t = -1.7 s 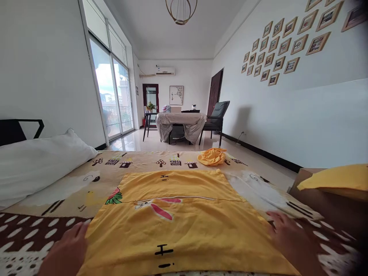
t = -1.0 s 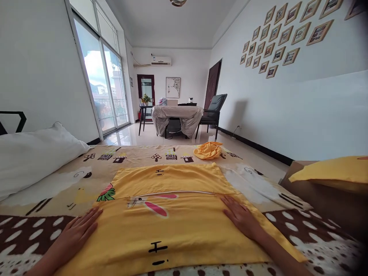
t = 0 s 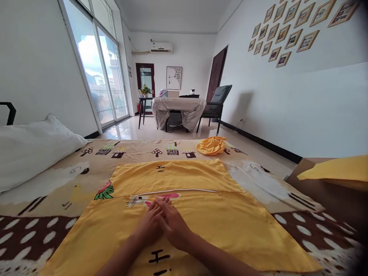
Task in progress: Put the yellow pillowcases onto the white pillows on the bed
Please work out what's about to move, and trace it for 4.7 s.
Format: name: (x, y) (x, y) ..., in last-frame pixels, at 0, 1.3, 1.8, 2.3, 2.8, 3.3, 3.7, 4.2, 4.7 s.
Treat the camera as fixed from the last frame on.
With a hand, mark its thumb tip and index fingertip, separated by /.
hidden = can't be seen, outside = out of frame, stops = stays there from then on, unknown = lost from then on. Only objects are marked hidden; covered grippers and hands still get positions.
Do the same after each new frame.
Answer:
left hand: (167, 218)/(174, 203) (116, 222)/(117, 206) (137, 225)/(141, 209) (163, 206)/(167, 197) (160, 175)/(160, 169) (129, 170)/(130, 163) (167, 168)/(167, 163) (125, 173)/(123, 167) (149, 182)/(151, 177)
right hand: (156, 218)/(153, 202) (208, 211)/(206, 197) (213, 214)/(215, 200) (156, 245)/(154, 249) (171, 176)/(172, 169) (211, 165)/(213, 161) (171, 169)/(171, 164) (213, 169)/(214, 164) (188, 180)/(187, 174)

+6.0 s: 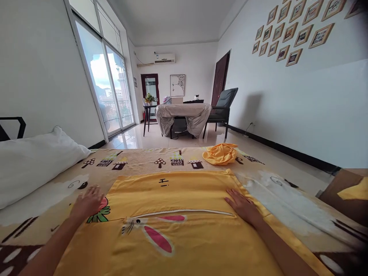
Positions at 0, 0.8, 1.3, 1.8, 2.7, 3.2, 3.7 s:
right hand: (227, 199)/(227, 191) (227, 198)/(227, 191) (227, 198)/(228, 191) (226, 197)/(226, 190) (223, 179)/(224, 171) (198, 202)/(195, 192) (254, 213)/(248, 204)

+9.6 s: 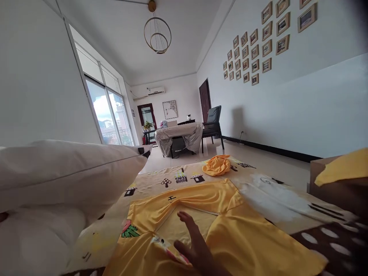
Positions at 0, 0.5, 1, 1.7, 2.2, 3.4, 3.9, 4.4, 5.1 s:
white pillow: hidden (203, 187) (233, 216) (208, 219) (208, 218) (220, 205) (215, 205) (216, 205) (213, 203)
right hand: (175, 239)/(177, 215) (256, 166)/(249, 163) unknown

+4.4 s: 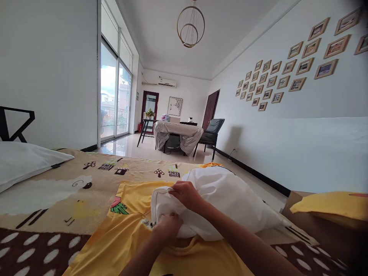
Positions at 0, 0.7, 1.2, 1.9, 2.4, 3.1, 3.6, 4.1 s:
left hand: (177, 237)/(182, 228) (171, 191)/(174, 195) (169, 187)/(171, 189) (170, 187)/(174, 183) (175, 201)/(174, 200) (156, 200)/(160, 198) (163, 199)/(162, 203) (161, 203)/(164, 202)
right hand: (170, 192)/(172, 197) (171, 180)/(172, 181) (172, 187)/(169, 189) (178, 187)/(174, 189) (203, 190)/(198, 191) (203, 190)/(199, 192) (202, 184)/(197, 185) (206, 180)/(202, 180)

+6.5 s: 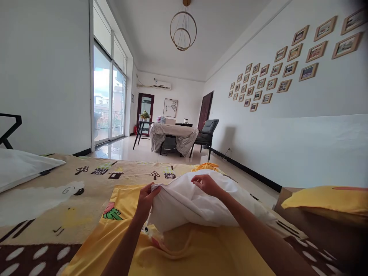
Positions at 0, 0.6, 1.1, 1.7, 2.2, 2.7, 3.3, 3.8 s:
yellow rabbit-print pillowcase: (167, 242) (167, 242) (167, 242) (167, 242) (167, 242) (167, 242) (164, 230) (166, 229)
white pillow: (204, 201) (205, 200) (209, 200) (212, 200) (211, 200) (211, 197) (235, 175) (253, 158)
left hand: (161, 187)/(156, 192) (161, 187)/(155, 193) (164, 188)/(156, 195) (173, 199)/(164, 181) (167, 195)/(162, 197) (163, 191)/(162, 183) (195, 252)/(192, 236) (201, 265)/(200, 242)
right hand: (193, 184)/(190, 187) (182, 192)/(179, 190) (177, 202)/(174, 188) (177, 185)/(178, 190) (181, 180)/(181, 185) (190, 173)/(190, 178) unknown

